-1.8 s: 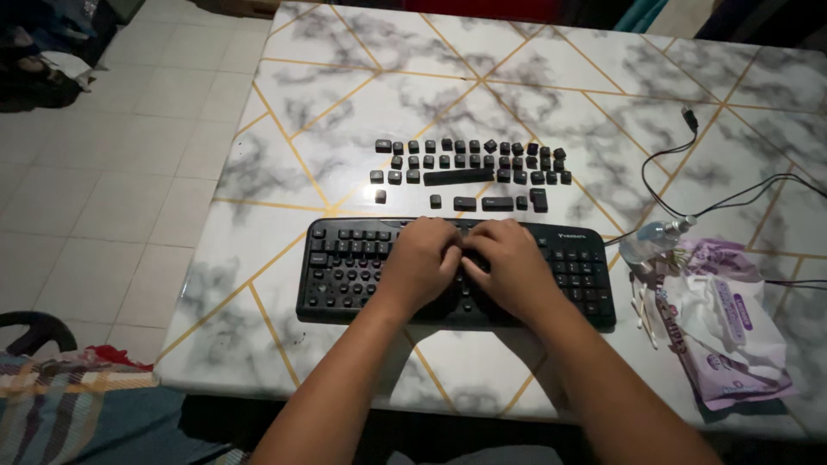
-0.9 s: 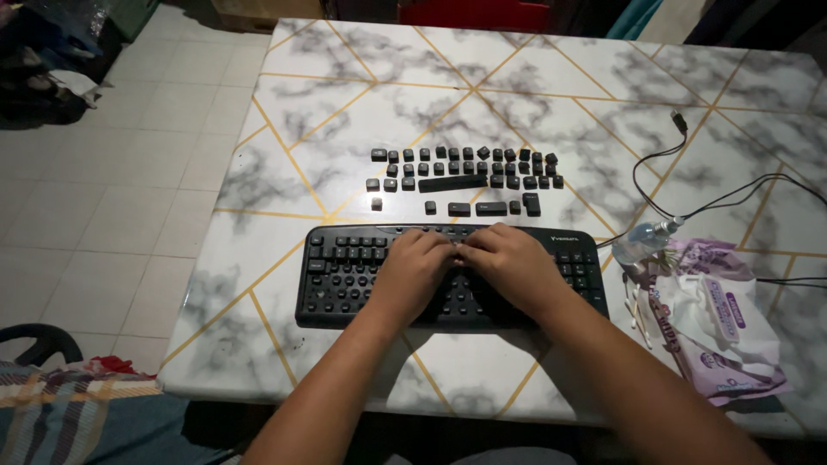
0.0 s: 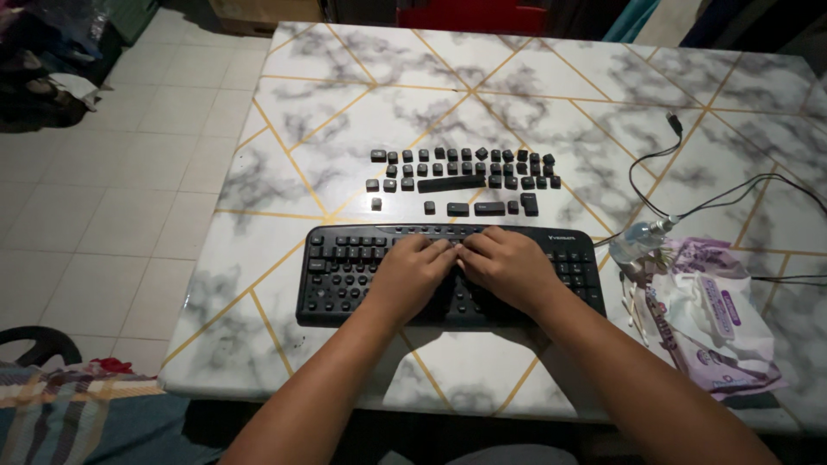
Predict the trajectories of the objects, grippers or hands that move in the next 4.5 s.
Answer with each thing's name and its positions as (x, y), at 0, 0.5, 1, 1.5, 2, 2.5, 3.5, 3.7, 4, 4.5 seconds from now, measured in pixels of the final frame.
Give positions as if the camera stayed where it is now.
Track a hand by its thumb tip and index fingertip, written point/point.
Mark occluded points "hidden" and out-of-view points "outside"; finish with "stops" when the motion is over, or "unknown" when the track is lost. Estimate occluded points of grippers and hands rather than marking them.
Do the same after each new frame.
small black keycap: hidden hidden hidden (431, 239) (423, 249) (412, 208) stops
left hand: (441, 267)/(455, 248) (448, 258)/(447, 248) (437, 242)/(437, 236) (429, 230)/(426, 223) (412, 234)/(412, 208) (404, 228)/(406, 211) (429, 240)/(431, 232) (443, 257)/(440, 245) (443, 269)/(444, 247) (429, 271)/(439, 252)
right hand: (466, 265)/(462, 253) (463, 259)/(460, 246) (447, 240)/(446, 235) (431, 237)/(432, 241) (429, 236)/(428, 243) (413, 214)/(414, 206) (459, 255)/(461, 241) (455, 267)/(454, 248) (450, 265)/(451, 250) (450, 268)/(448, 253)

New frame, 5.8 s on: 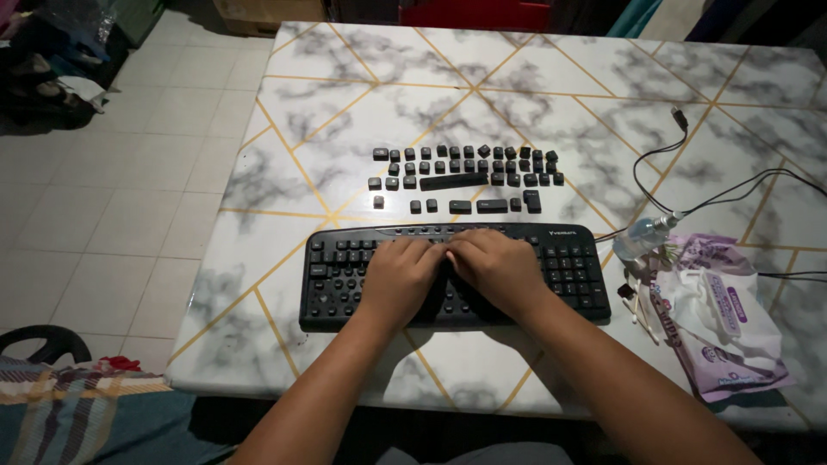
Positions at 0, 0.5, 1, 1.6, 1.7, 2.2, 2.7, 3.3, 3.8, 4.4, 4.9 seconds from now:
small black keycap: hidden (445, 245) (434, 207) (405, 202) stops
left hand: (438, 261)/(441, 248) (434, 252)/(436, 242) (446, 257)/(433, 250) (440, 252)/(432, 250) (440, 253)/(432, 249) (434, 256)/(430, 247) (419, 270)/(415, 249) (401, 266)/(415, 248) stops
right hand: (451, 255)/(452, 248) (447, 253)/(447, 240) (435, 214)/(439, 207) (410, 207)/(413, 203) (412, 209)/(414, 205) (427, 225)/(424, 210) (433, 271)/(427, 250) (422, 265)/(424, 252) (421, 264)/(423, 251) (428, 268)/(427, 254) (426, 258)/(433, 255)

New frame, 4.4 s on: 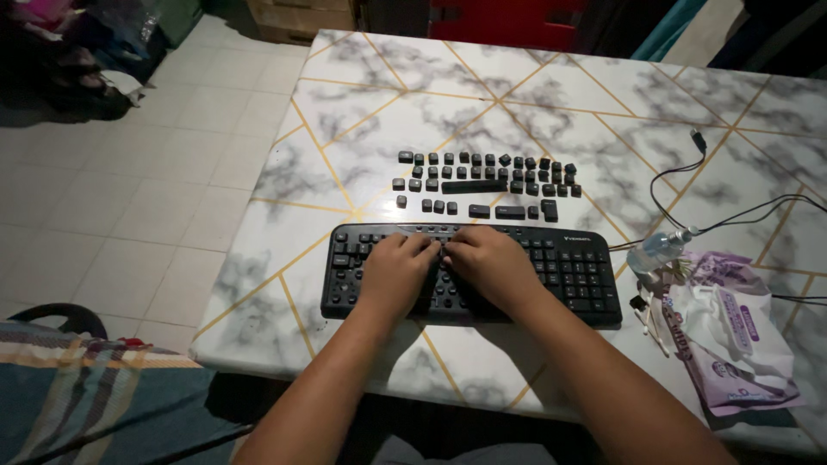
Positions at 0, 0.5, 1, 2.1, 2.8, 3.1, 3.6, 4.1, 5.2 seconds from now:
right hand: (449, 263)/(449, 250) (448, 254)/(455, 252) (454, 270)/(451, 259) (420, 207)/(427, 204) (447, 271)/(443, 250) (444, 264)/(445, 250) stops

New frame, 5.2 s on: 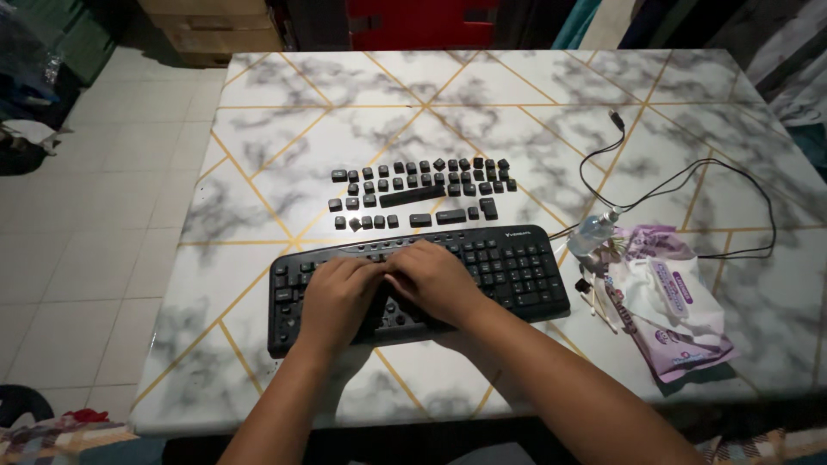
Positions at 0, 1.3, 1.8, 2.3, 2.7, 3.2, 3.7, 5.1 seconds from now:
small black keycap: (386, 269) (417, 205) stops
left hand: (380, 278)/(384, 267) (389, 280)/(380, 272) (398, 290)/(390, 276) (403, 293)/(398, 281) (401, 291)/(393, 283) (390, 288)/(387, 272) (376, 289)/(377, 260) (365, 286)/(361, 281)
right hand: (388, 280)/(389, 268) (423, 219)/(425, 211) (428, 263)/(425, 250) (423, 298)/(421, 277) (428, 295)/(427, 280) (432, 289)/(431, 276) (469, 279)/(464, 264) (390, 285)/(383, 272)

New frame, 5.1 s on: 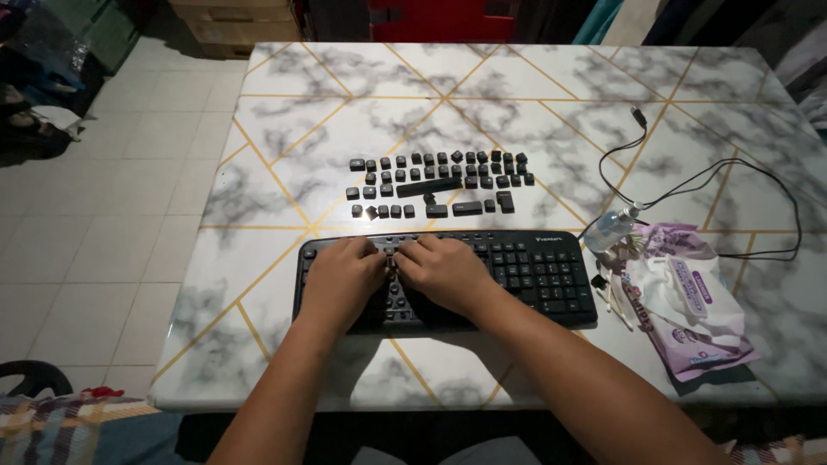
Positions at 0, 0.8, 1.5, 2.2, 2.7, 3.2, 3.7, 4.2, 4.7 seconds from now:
small black keycap: hidden (401, 250) (463, 220) (462, 221) (461, 219) stops
right hand: (407, 271)/(401, 258) (407, 252)/(413, 247) (464, 217)/(468, 213) (468, 221)/(472, 222) (469, 225)/(469, 222) (468, 226)/(460, 222) (466, 213)/(465, 207) (391, 280)/(392, 266) (398, 268)/(391, 263)

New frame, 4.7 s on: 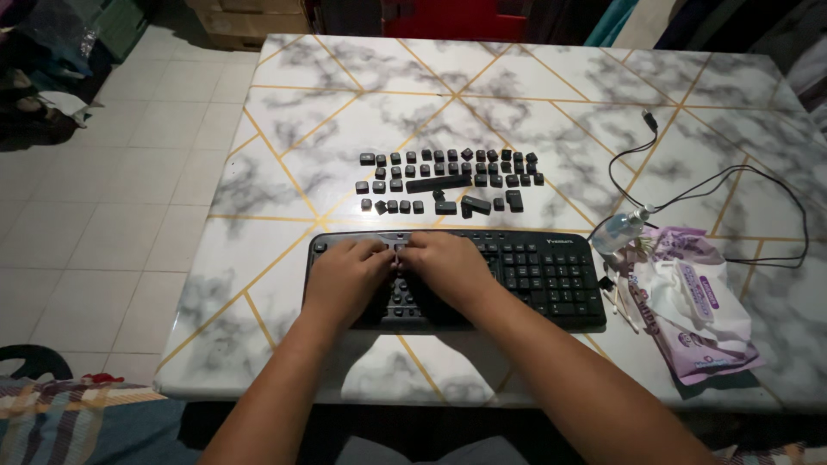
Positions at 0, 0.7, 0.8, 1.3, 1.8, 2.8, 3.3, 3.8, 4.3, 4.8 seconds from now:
small black keycap: hidden hidden hidden (395, 261) (396, 261) (457, 217) stops
left hand: (385, 268)/(389, 255) (385, 264)/(384, 255) (388, 263)/(383, 254) (389, 266)/(390, 258) (390, 264)/(388, 260) (395, 264)/(390, 256) (375, 268)/(379, 255) (366, 275)/(368, 254) stops
right hand: (407, 263)/(399, 258) (401, 268)/(402, 260) (398, 263)/(400, 254) (399, 269)/(399, 257) (400, 267)/(400, 257) (460, 213)/(456, 207) (394, 266)/(389, 252) (391, 269)/(383, 258) (389, 274)/(385, 258) (391, 273)/(388, 266)

